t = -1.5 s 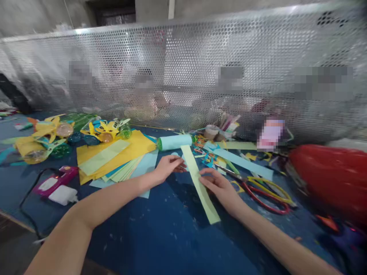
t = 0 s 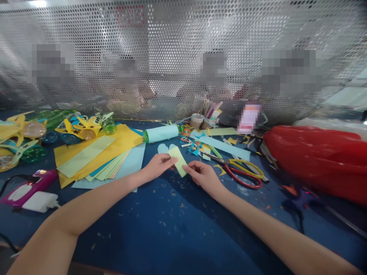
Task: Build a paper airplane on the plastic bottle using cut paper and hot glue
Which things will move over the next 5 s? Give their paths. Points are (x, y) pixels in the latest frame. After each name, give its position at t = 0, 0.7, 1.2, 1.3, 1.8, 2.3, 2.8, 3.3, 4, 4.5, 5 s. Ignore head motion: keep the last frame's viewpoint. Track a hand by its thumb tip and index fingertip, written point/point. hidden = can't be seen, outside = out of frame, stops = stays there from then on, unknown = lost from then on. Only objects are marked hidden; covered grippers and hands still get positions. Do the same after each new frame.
left hand: (179, 158)/(176, 166) (179, 159)/(176, 167) (174, 153)/(175, 159) (174, 153)/(176, 159) (172, 151)/(174, 155) (171, 150)/(172, 153) (171, 150)/(173, 153) (170, 149)/(172, 152) stops

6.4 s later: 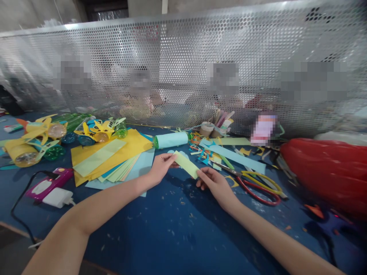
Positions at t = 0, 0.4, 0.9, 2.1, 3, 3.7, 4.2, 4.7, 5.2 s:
light green paper strip: (187, 165) (188, 165) (189, 164) (186, 169) (179, 195) (178, 190) (177, 190) (177, 191) (177, 188)
left hand: (180, 155)/(181, 158) (180, 156)/(181, 159) (180, 155)/(182, 158) (183, 162)/(181, 161) (193, 179)/(193, 179) (193, 180)/(192, 179) (192, 177)/(190, 177) stops
right hand: (196, 169)/(198, 174) (195, 171)/(196, 176) (197, 169)/(201, 175) (195, 172)/(200, 178) (190, 181)/(192, 188) (189, 182)/(192, 184) (188, 181)/(193, 183) (190, 180)/(192, 184) (191, 177)/(192, 182)

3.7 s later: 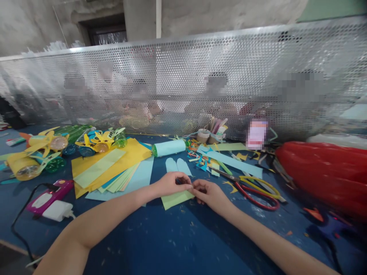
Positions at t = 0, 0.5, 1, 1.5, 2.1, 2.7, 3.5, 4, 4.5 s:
light green paper strip: (178, 199) (177, 198) (177, 199) (177, 196) (180, 191) (190, 179) (191, 176) (193, 169) (191, 169)
left hand: (192, 187)/(191, 186) (191, 184)/(189, 185) (190, 183)/(189, 185) (190, 183)/(188, 184) (190, 181)/(188, 182) (190, 179)/(188, 180) (186, 173)/(181, 174) (179, 164)/(179, 161) (174, 161)/(175, 156)
right hand: (188, 190)/(191, 191) (188, 189)/(192, 191) (189, 187)/(191, 191) (190, 184)/(192, 189) (192, 181)/(195, 188) (204, 172)/(198, 176) (200, 175)/(200, 177) (208, 169)/(210, 171) (204, 174)/(201, 171)

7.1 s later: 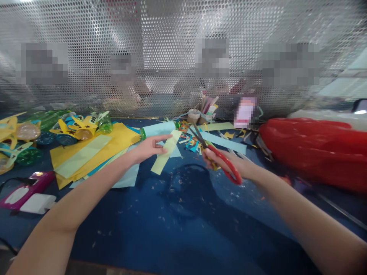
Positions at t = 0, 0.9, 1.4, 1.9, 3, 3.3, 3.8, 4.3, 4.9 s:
light green paper strip: (166, 152) (169, 159) (169, 160) (166, 160) (163, 179) (158, 191) (169, 165) (178, 159) (184, 161)
red and yellow scissors: (215, 155) (210, 172) (209, 171) (208, 170) (241, 166) stops
short light green paper piece: hidden hidden hidden hidden (185, 154) (188, 176) (189, 137) stops
left hand: (169, 152)/(172, 136) (171, 160)/(179, 140) (172, 160)/(179, 140) (170, 161)/(177, 141) (174, 175)/(183, 152) (170, 190)/(189, 171) (173, 159)/(176, 149) (182, 156)/(181, 155) (186, 167)/(186, 161)
right hand: (204, 150)/(207, 162) (193, 169)/(208, 182) (192, 169)/(206, 179) (192, 170)/(208, 178) (231, 156)/(239, 157) (196, 174)/(187, 166) (206, 143)/(210, 133) (184, 171)/(182, 171) (187, 161)/(192, 166)

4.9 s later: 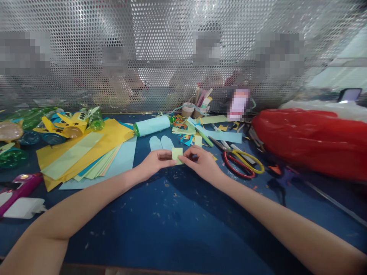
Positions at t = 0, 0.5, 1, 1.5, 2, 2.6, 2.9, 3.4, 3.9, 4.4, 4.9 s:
light green paper strip: (177, 156) (178, 158) (179, 158) (177, 155) (176, 154) (175, 153) (175, 152) (177, 150) (172, 165) (174, 159) (174, 161)
left hand: (179, 162)/(179, 155) (181, 163)/(181, 159) (180, 164)/(179, 164) (179, 161)/(179, 161) (179, 160)/(178, 161) (179, 161)/(177, 160) (179, 161)/(176, 159) (178, 159)/(174, 157) (178, 163)/(177, 158) (175, 157)/(169, 157) (176, 157)/(170, 156)
right hand: (181, 155)/(186, 161) (180, 155)/(183, 157) (180, 154)/(185, 158) (178, 158)/(181, 160) (176, 161)/(185, 166) (175, 161)/(182, 165) (176, 160)/(185, 165) (178, 157)/(184, 163) (176, 169)/(182, 173) (225, 150)/(235, 156) (235, 158)/(240, 160)

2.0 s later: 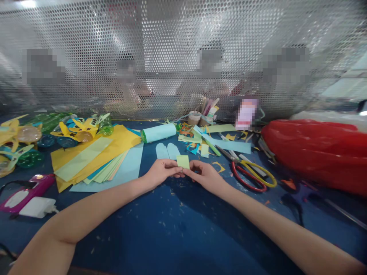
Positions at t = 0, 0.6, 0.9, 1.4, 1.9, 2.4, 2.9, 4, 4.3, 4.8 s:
light green paper strip: (183, 162) (182, 161) (182, 160) (183, 158) (179, 173) (180, 167) (180, 169) (168, 142) (171, 145) (173, 148)
red and yellow scissors: (244, 170) (244, 170) (244, 170) (244, 170) (244, 170) (245, 171) (243, 171) (214, 171) (200, 172) (201, 173)
left hand: (186, 169)/(184, 169) (186, 170)/(184, 168) (186, 170)/(183, 167) (185, 167)/(181, 165) (185, 171)/(184, 167) (181, 165)/(175, 165) (183, 165)/(176, 164) (167, 141)/(163, 141) (170, 143)/(166, 144) (173, 147)/(169, 147)
right hand: (183, 169)/(191, 175) (182, 169)/(189, 173) (183, 168)/(191, 174) (185, 165)/(191, 171) (183, 177)/(189, 182) (232, 160)/(244, 167) (244, 169)/(250, 171) unknown

